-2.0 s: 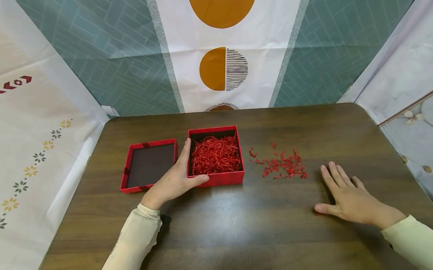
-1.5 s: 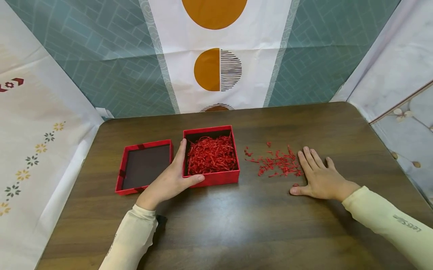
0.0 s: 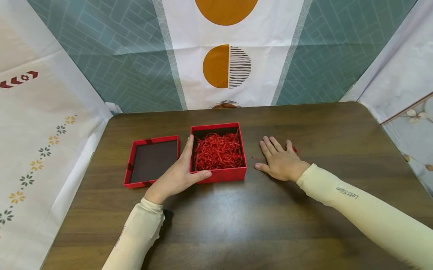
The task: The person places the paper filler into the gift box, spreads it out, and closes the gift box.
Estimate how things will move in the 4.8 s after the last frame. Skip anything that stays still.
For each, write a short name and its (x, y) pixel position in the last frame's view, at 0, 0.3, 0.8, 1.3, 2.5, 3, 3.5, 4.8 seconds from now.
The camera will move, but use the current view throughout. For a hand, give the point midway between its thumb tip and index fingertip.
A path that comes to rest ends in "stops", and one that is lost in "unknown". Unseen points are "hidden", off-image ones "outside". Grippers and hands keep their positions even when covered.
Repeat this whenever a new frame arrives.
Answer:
clump of red paper shreds: (294, 149) (299, 150) (290, 149) (296, 159) hidden (297, 162) (295, 164) (289, 164)
right hand: (257, 154) (259, 159) (263, 169) (270, 197) (280, 153) (292, 148) (297, 152) (292, 162)

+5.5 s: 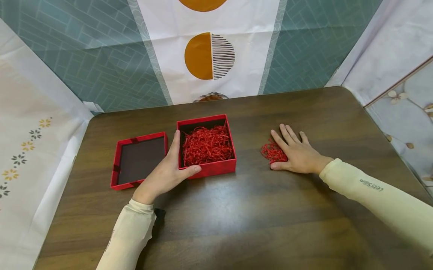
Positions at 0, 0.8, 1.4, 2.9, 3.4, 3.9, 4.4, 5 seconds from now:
clump of red paper shreds: (273, 153) (267, 150) (259, 156) (211, 120) hidden hidden hidden hidden
right hand: (270, 148) (264, 150) (262, 157) (206, 117) (208, 117) (236, 119) (258, 143) (254, 158)

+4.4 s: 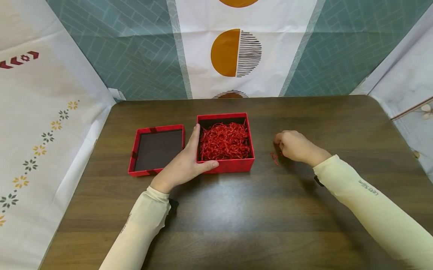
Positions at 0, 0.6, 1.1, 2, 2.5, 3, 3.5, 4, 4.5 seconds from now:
right hand: (277, 145) (272, 160) (281, 157) (319, 161) (295, 157) (323, 175) (320, 177) (303, 160) (320, 173)

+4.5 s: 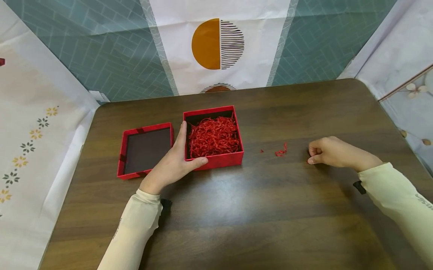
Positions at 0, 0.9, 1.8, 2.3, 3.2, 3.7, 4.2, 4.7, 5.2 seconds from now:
right hand: (309, 161) (312, 147) (295, 143) (286, 145) (268, 152) (290, 146) (290, 148) (285, 147) (284, 151)

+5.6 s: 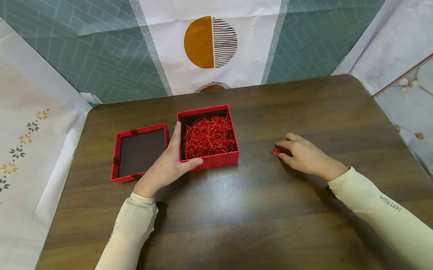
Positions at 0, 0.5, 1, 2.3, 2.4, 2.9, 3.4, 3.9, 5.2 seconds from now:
small pinch of red paper scraps: (277, 151) (274, 152) hidden hidden (227, 113) hidden hidden hidden hidden
right hand: (276, 151) (272, 155) (271, 154) (236, 112) (226, 108) (209, 111) (214, 109) (266, 131) (282, 149)

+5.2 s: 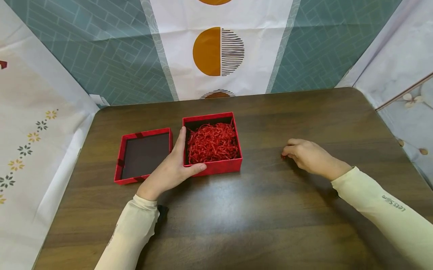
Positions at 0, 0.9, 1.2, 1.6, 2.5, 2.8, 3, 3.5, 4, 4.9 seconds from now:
right hand: (285, 157) (286, 154) (283, 155) (283, 157) (283, 153) (276, 140) (263, 128) (220, 121) (242, 116) (271, 150)

